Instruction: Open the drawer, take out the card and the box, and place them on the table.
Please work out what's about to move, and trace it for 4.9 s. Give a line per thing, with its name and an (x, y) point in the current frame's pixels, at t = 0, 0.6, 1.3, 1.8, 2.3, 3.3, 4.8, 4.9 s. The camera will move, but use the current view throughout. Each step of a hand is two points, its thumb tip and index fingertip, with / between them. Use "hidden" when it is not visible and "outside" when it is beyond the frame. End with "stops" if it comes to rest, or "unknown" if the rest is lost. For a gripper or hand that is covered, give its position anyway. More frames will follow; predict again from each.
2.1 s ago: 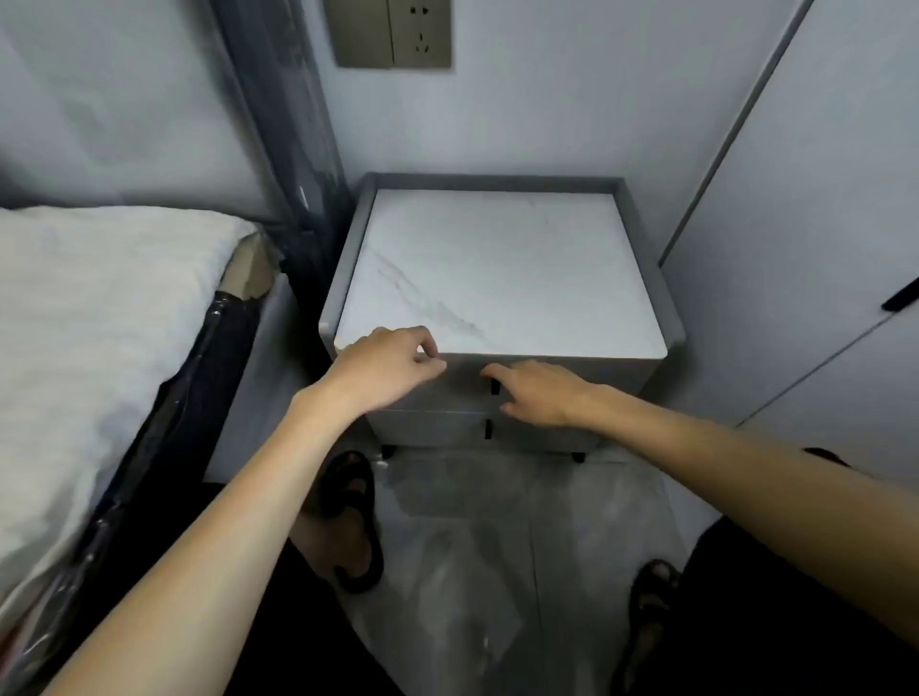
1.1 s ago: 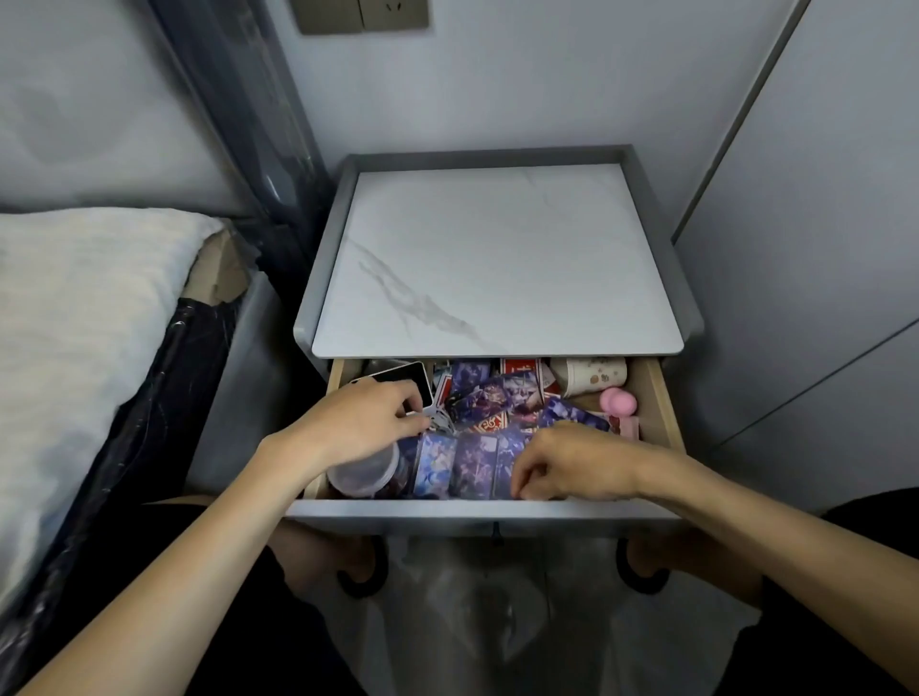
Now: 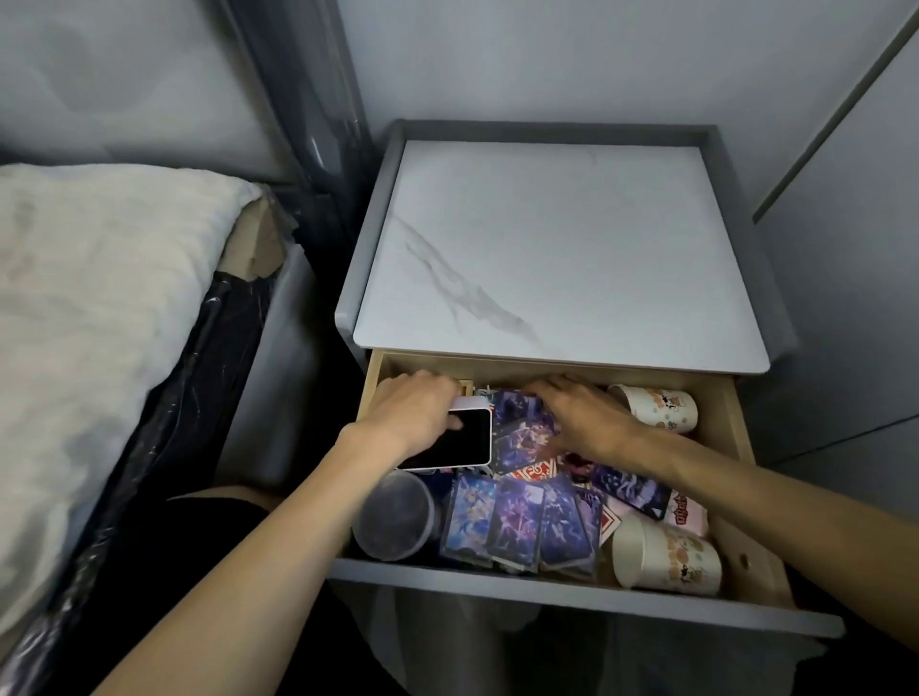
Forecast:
white box with black interior: (448, 436) (434, 424) (440, 393) (431, 272) (435, 248) (442, 183) (433, 185) (433, 185)
purple and orange picture card: hidden hidden hidden (529, 234) (512, 248) (513, 230) (524, 229) (524, 229)
blue card with white figure: (632, 488) (632, 488) (632, 488) (632, 488) (632, 488) (632, 488) (608, 457) (597, 494)
left hand: (459, 416)/(446, 406) (448, 400)/(429, 398) (444, 372)/(427, 374) (433, 251)/(434, 257) (432, 230)/(432, 236) (413, 167)/(420, 152) (497, 508)/(495, 489) (499, 500)/(497, 486)
right hand: (536, 459)/(522, 387) (518, 443)/(516, 404) (536, 392)/(543, 378) (546, 242)/(575, 272) (536, 216)/(560, 239) (518, 221)/(498, 217) (595, 470)/(602, 455) (583, 502)/(582, 481)

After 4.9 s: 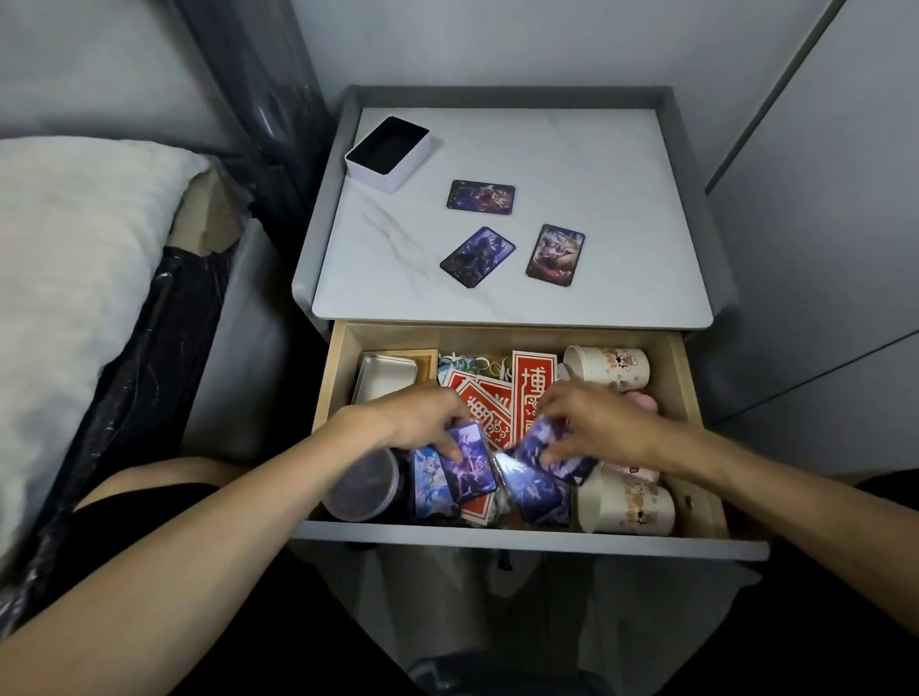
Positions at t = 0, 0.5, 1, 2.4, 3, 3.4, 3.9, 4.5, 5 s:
dark blue picture card: (477, 257) (477, 257) (477, 257) (477, 257) (500, 261) stops
light blue picture card: (429, 482) (425, 476) (429, 361) (373, 249) (352, 249) (377, 256) stops
violet picture card: (468, 462) (464, 453) (449, 305) (369, 215) stops
indigo picture card: hidden hidden hidden (464, 229) (445, 225) stops
dark purple picture card: hidden hidden (553, 369) (580, 209) stops
blue card with white figure: (554, 448) (538, 477) (564, 311) (602, 263) (617, 269) stops
bunch of red paper talismans: (484, 408) (484, 408) (484, 408) (484, 408) (484, 408) (484, 408) (482, 433) (496, 427) (467, 320)
red paper talisman: (533, 390) (533, 390) (533, 390) (533, 390) (533, 390) (533, 390) (533, 416) (550, 390) (567, 342)
left hand: (463, 459)/(461, 447) (465, 446)/(458, 433) (440, 304)/(429, 303) (478, 284)/(452, 227) (448, 274)/(430, 225) (488, 421)/(492, 355) (470, 457)/(479, 358) (493, 400)/(495, 388) (453, 290)/(448, 283)
right hand: (540, 456)/(541, 437) (534, 482)/(522, 457) (555, 308)/(555, 297) (600, 254)/(614, 205) (501, 305)/(488, 265) (525, 426)/(539, 393) (527, 428)/(551, 354) (556, 391)/(551, 386) (586, 348)/(570, 347)

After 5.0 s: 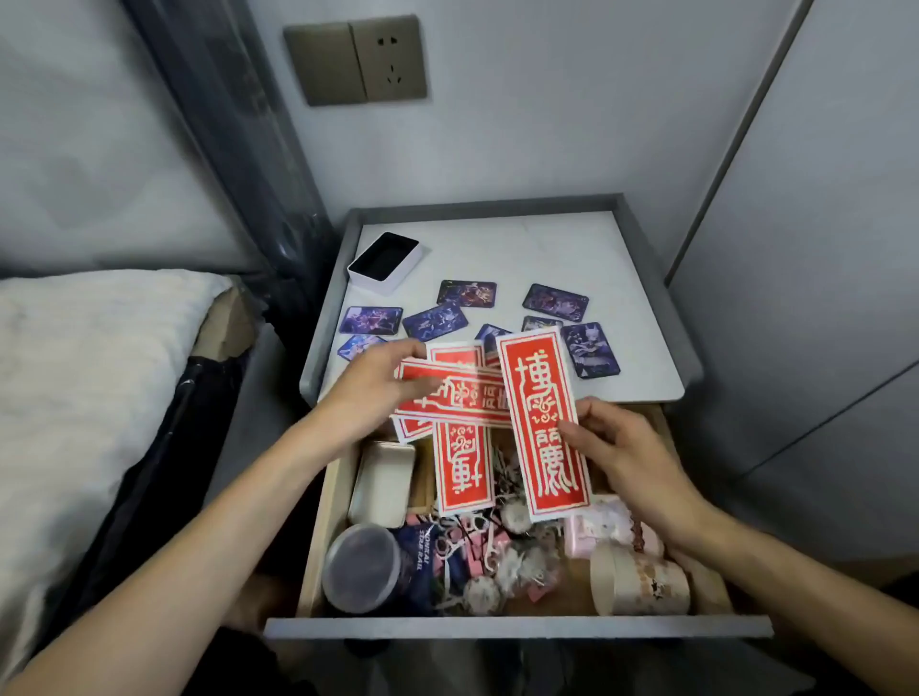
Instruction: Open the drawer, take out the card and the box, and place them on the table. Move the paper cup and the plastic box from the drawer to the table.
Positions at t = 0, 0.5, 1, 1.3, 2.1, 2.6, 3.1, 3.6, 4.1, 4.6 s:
bunch of red paper talismans: (455, 406) (468, 247) (480, 247) (480, 245) (466, 251) stops
red paper talisman: (544, 422) (556, 245) (520, 245) (518, 240) (532, 253) stops
printed paper cup: hidden hidden hidden hidden hidden (585, 441) (599, 435) (571, 310) (594, 215) (561, 199)
printed paper cup: (639, 581) (639, 581) (639, 581) (639, 581) (639, 581) (639, 581) (627, 577) (470, 344) (441, 242) (412, 202)
left hand: (441, 380)/(437, 374) (442, 256)/(444, 247) (472, 256)/(456, 213) (484, 263)/(460, 223) (471, 281)/(472, 264) (553, 550)/(559, 509) (597, 528)/(614, 528) (428, 357)/(445, 356) (409, 257)/(423, 255) (377, 199)/(394, 196)
right hand: (562, 426)/(549, 426) (569, 221)/(561, 220) (522, 269)/(531, 236) (516, 267)/(509, 241) (521, 319)/(505, 305) (625, 446)/(600, 433) (622, 460)/(630, 443) (587, 313)/(595, 308) (611, 236)/(612, 208) (549, 241)/(550, 231)

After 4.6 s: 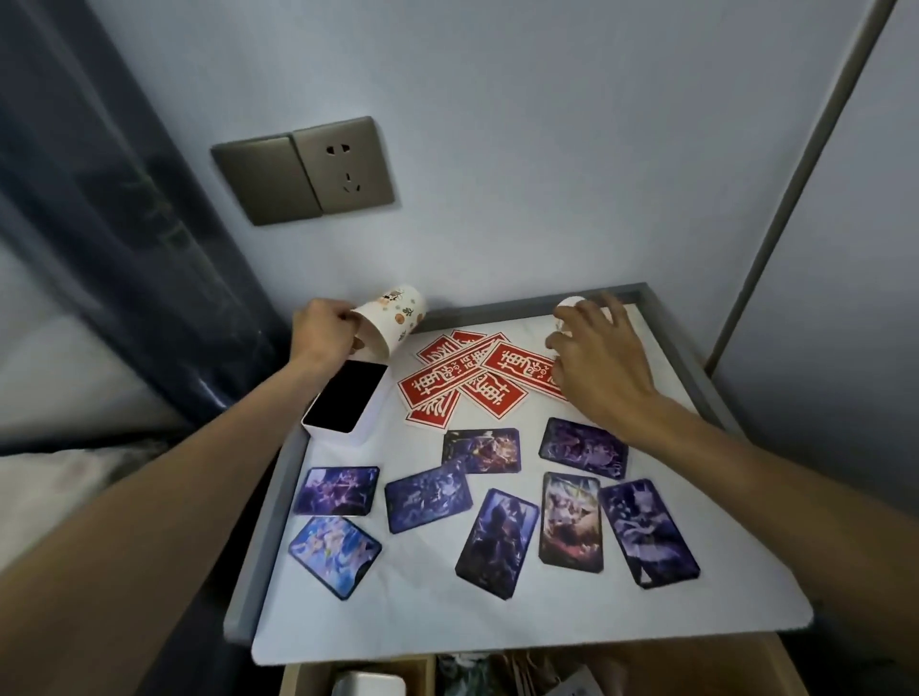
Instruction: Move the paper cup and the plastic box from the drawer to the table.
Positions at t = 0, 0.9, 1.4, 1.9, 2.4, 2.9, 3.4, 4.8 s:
printed paper cup: (573, 311) (589, 313) (611, 344) stops
printed paper cup: (386, 321) (394, 331) (362, 334) stops
silver rectangular tin lid: (369, 685) (369, 685) (369, 685) (369, 685) outside outside (378, 611) (575, 330)
round clear plastic tub: outside outside outside outside outside outside outside (676, 404)
blue square badge packet: outside outside outside outside outside outside hidden (680, 453)
left hand: (341, 326)/(363, 317) (381, 338)/(383, 305) (410, 430)/(425, 405) outside/(399, 656) outside/(365, 670) outside (329, 602)/(330, 591) (558, 337)/(548, 318)
right hand: (563, 358)/(562, 344) (547, 354)/(552, 332) (518, 488)/(498, 473) outside outside outside outside (685, 388)/(684, 394)

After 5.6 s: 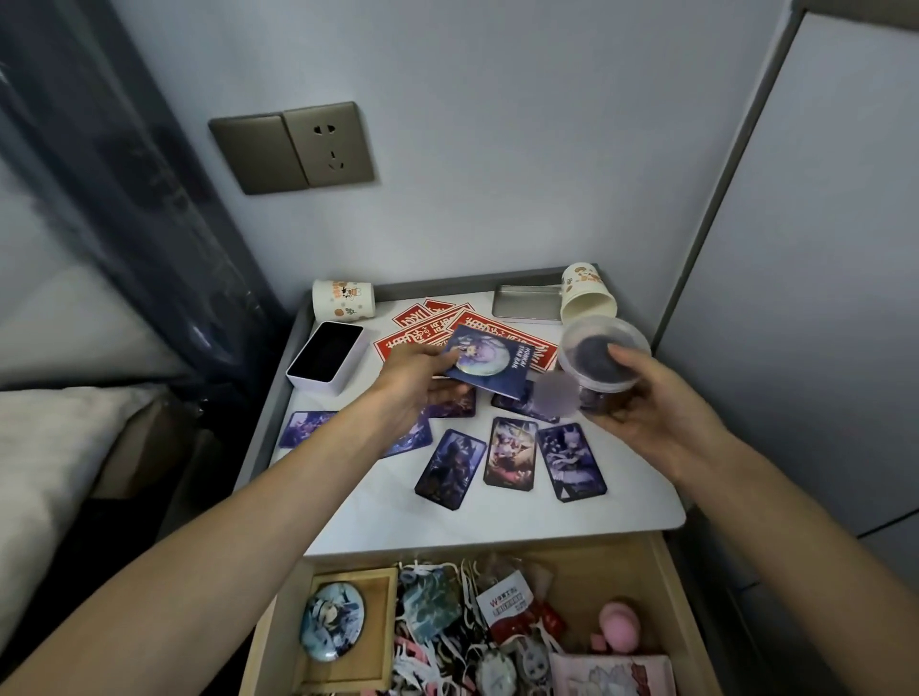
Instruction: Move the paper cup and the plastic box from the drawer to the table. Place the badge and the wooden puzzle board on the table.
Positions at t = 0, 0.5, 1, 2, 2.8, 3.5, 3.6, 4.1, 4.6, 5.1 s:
purple and orange picture card: (454, 403) (454, 403) (454, 403) (403, 398) stops
dark blue picture card: (451, 469) (451, 469) (451, 469) (375, 468) (384, 478) stops
indigo picture card: (412, 438) (412, 438) (412, 438) (365, 421) stops
dark purple picture card: (523, 406) (516, 397) (508, 388) (480, 405) (472, 407) stops
blue card with white figure: (572, 461) (572, 461) (571, 472) (507, 480) stops
round clear plastic tub: (602, 360) (646, 350) (608, 376) (599, 447) (600, 461) stops
blue square badge packet: (487, 360) (579, 383) (571, 399) stops
pink cartoon packet: (610, 676) (610, 676) (610, 676) (610, 676) outside (626, 693) (626, 692) (621, 691) (603, 597) (595, 601)
pink egg-shaped sponge: (619, 626) (619, 626) (619, 626) (619, 626) (615, 617) (611, 610) (614, 607) (626, 596) (639, 584) (634, 587)
small red packet with white label: (508, 604) (508, 604) (508, 604) (508, 604) (519, 601) (513, 590) (510, 585) (507, 588) (528, 574) (524, 594)
left hand: (459, 356)/(455, 357) (560, 391)/(566, 389) (567, 444)/(533, 382) (506, 460)/(487, 401) (516, 646)/(507, 563) (509, 604)/(505, 591) (503, 604)/(508, 587) (481, 600)/(503, 600) (481, 583)/(542, 537) (483, 591)/(526, 564)
right hand: (599, 352)/(598, 352) (650, 337)/(647, 342) (612, 358)/(608, 368) (599, 416)/(589, 419) outside/(569, 641) (619, 695)/(603, 647) (622, 690)/(597, 637) (619, 689)/(596, 654) (606, 606)/(603, 582) (599, 609)/(598, 583)

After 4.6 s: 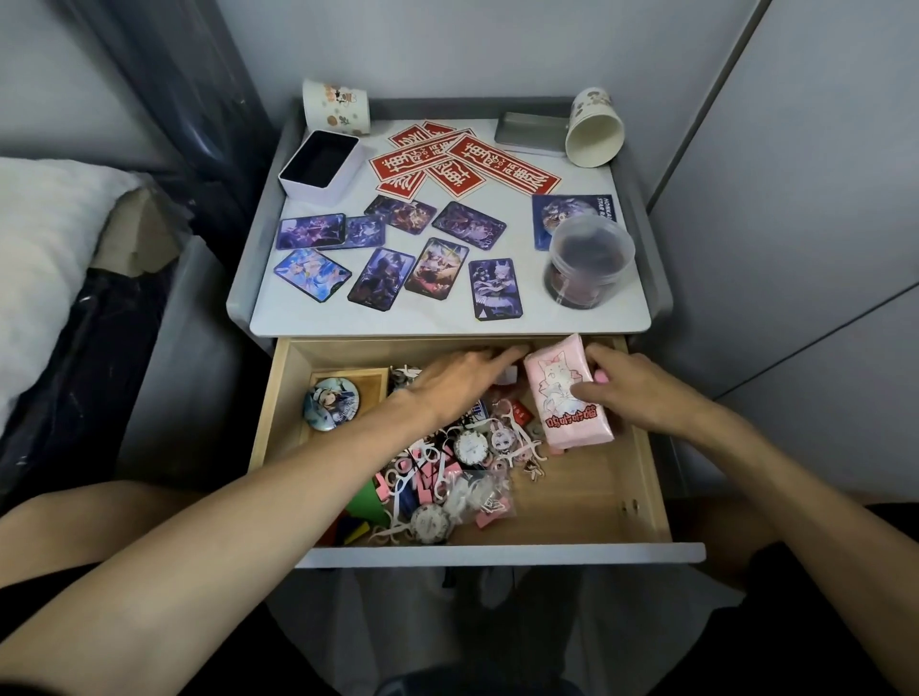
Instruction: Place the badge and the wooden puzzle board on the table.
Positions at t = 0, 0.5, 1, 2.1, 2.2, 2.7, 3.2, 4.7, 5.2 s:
pink cartoon packet: (567, 393) (560, 392) (533, 222) (497, 168) stops
pink egg-shaped sponge: (600, 377) (596, 376) hidden hidden hidden (576, 166) stops
small red packet with white label: (505, 376) (500, 393) (416, 251) (396, 144) (396, 148) (385, 151) stops
round anime badge: (330, 403) (330, 403) (330, 403) (330, 403) (330, 403) (330, 403) hidden (358, 411) (420, 437)
small clear plastic bag: (480, 497) (480, 497) (480, 497) (480, 497) (480, 497) (480, 497) (480, 497) (477, 439) (527, 450)
left hand: (464, 378)/(522, 342) (466, 385)/(505, 364) (428, 256)/(425, 236) (396, 138)/(380, 116) (399, 133)/(377, 106) (402, 198)/(406, 187) (340, 458)/(358, 380) (358, 449)/(367, 376) (391, 466)/(438, 399)
right hand: (570, 389)/(571, 374) (565, 387)/(566, 371) (552, 205)/(545, 186) (548, 171)/(524, 138) (527, 163)/(506, 144) (446, 237)/(435, 230) (480, 476)/(440, 435) (462, 419)/(462, 425) (498, 445)/(503, 426)

